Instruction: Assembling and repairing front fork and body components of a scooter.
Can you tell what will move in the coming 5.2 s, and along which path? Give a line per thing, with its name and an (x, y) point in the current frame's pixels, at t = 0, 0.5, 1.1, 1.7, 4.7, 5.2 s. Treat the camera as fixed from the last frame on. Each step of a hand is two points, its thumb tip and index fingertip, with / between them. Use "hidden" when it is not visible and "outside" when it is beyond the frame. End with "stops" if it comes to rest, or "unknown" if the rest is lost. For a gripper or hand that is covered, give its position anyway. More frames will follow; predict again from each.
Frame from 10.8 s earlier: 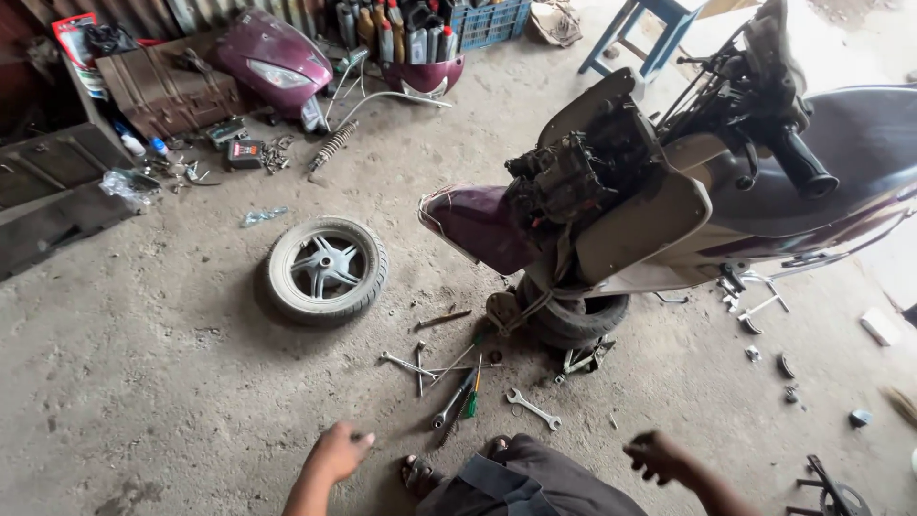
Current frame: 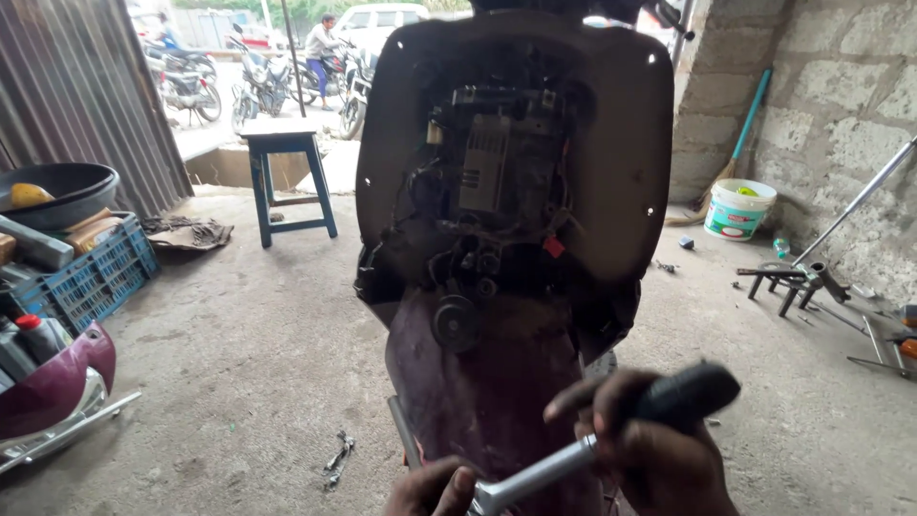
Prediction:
ratchet wrench with dark grip: (595, 447) (582, 368) hidden outside outside (393, 386)
purple front fender with fork: (480, 394) (480, 394) (480, 394) (480, 394) (480, 394) (560, 391)
left hand: (473, 482)/(482, 499) (459, 447)/(445, 463) outside outside unknown
right hand: (628, 438)/(606, 427) (615, 315)/(598, 312) unknown

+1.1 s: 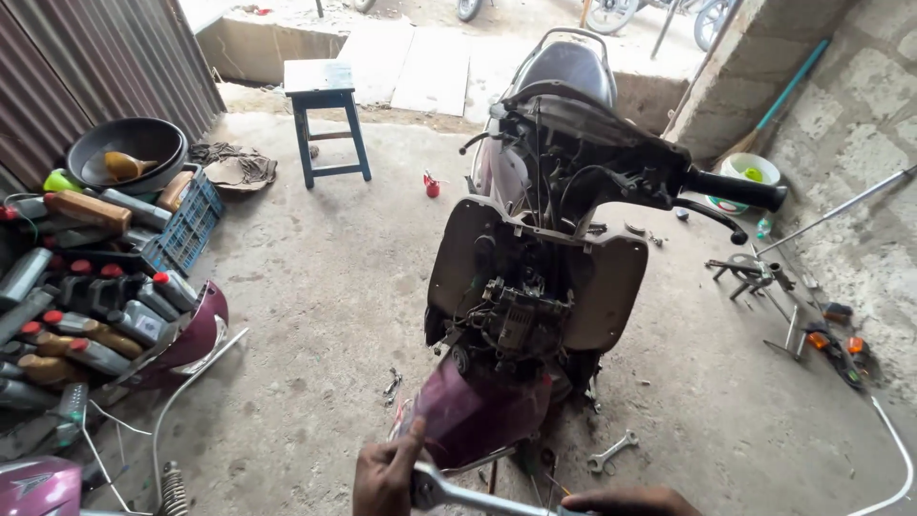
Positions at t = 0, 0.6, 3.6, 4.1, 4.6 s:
ratchet wrench with dark grip: (502, 503) (511, 430) (514, 487) (517, 440) (526, 449)
purple front fender with fork: (473, 413) (473, 413) (473, 413) (542, 396) hidden
left hand: (418, 431)/(428, 474) (509, 338)/(480, 376) unknown
right hand: (602, 514)/(574, 499) (511, 452)/(519, 460) (528, 495)/(538, 483) (534, 423)/(556, 422) (535, 427)/(567, 434)

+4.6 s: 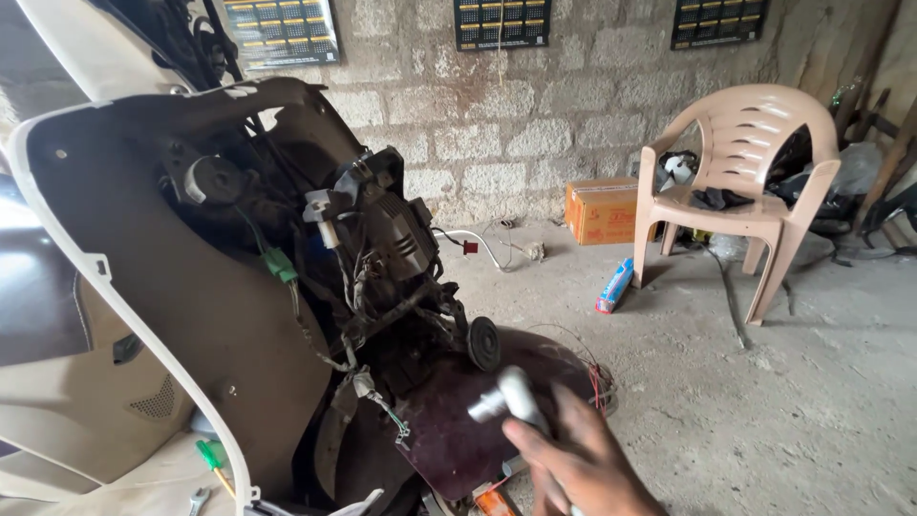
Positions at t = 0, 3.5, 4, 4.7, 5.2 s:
large double open-end spanner: hidden (703, 452) (637, 452) (506, 397) (475, 314)
purple front fender with fork: hidden hidden hidden (459, 425) (450, 404)
right hand: (520, 434)/(520, 387) (715, 482)/(693, 483) (596, 438)/(594, 422) (466, 395)/(471, 384) (448, 313)/(455, 312)

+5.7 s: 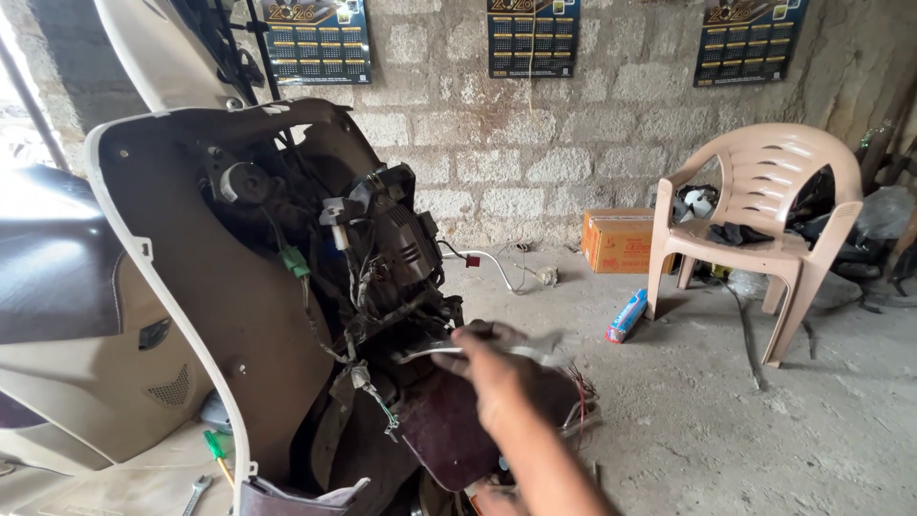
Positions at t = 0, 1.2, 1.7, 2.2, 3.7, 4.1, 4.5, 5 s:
large double open-end spanner: (473, 351) (424, 362) (436, 349) (446, 364) (447, 351) (474, 348) (488, 362) (458, 357)
purple front fender with fork: (466, 419) (444, 435) (451, 435) (453, 454) (477, 443) (474, 442) (467, 431) (465, 436)
left hand: (525, 468)/(485, 453) (510, 483)/(488, 488) (428, 375)/(389, 336) (415, 371)/(400, 349) (390, 384)/(362, 366) (399, 385)/(349, 359) (389, 408)/(400, 376) (396, 394)/(374, 375)
right hand: (457, 332)/(467, 330) (426, 371)/(446, 363) (431, 371)/(473, 368) (429, 386)/(489, 384) (496, 343)/(481, 322) (521, 354)/(520, 352) (520, 387)/(530, 388) (517, 363)/(481, 349)

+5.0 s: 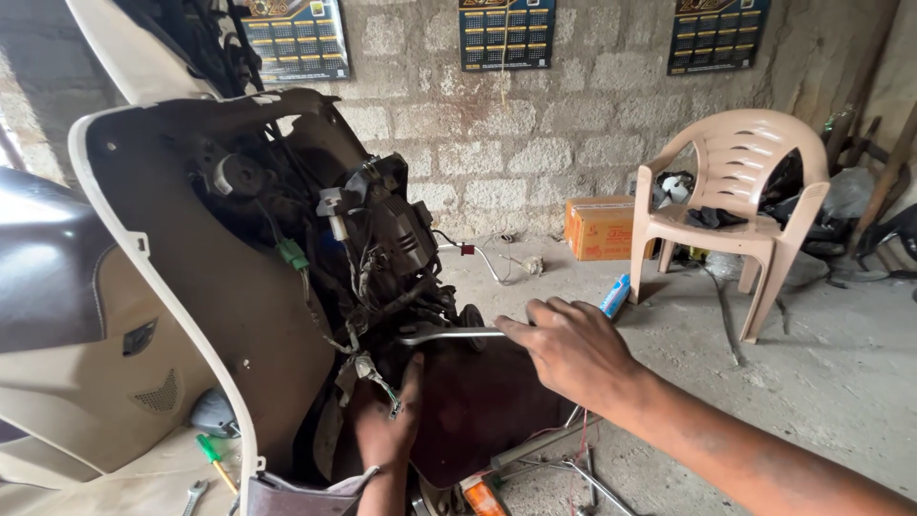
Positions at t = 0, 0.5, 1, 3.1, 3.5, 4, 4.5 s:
ratchet wrench with dark grip: outside outside outside hidden (470, 496) (418, 479) (452, 488)
large double open-end spanner: (480, 333) (455, 336) (617, 335) hidden hidden hidden hidden
purple front fender with fork: (484, 409) (487, 415) (513, 397) (478, 435) (485, 419) (476, 442) (468, 419)
left hand: (418, 372)/(391, 356) (413, 377)/(376, 360) (444, 367)/(397, 345) (415, 415)/(375, 417) (411, 407)/(379, 413) (408, 409)/(369, 404) (405, 408)/(355, 399)
right hand: (537, 336)/(501, 324) (505, 323)/(474, 321) (624, 362)/(634, 360) unknown

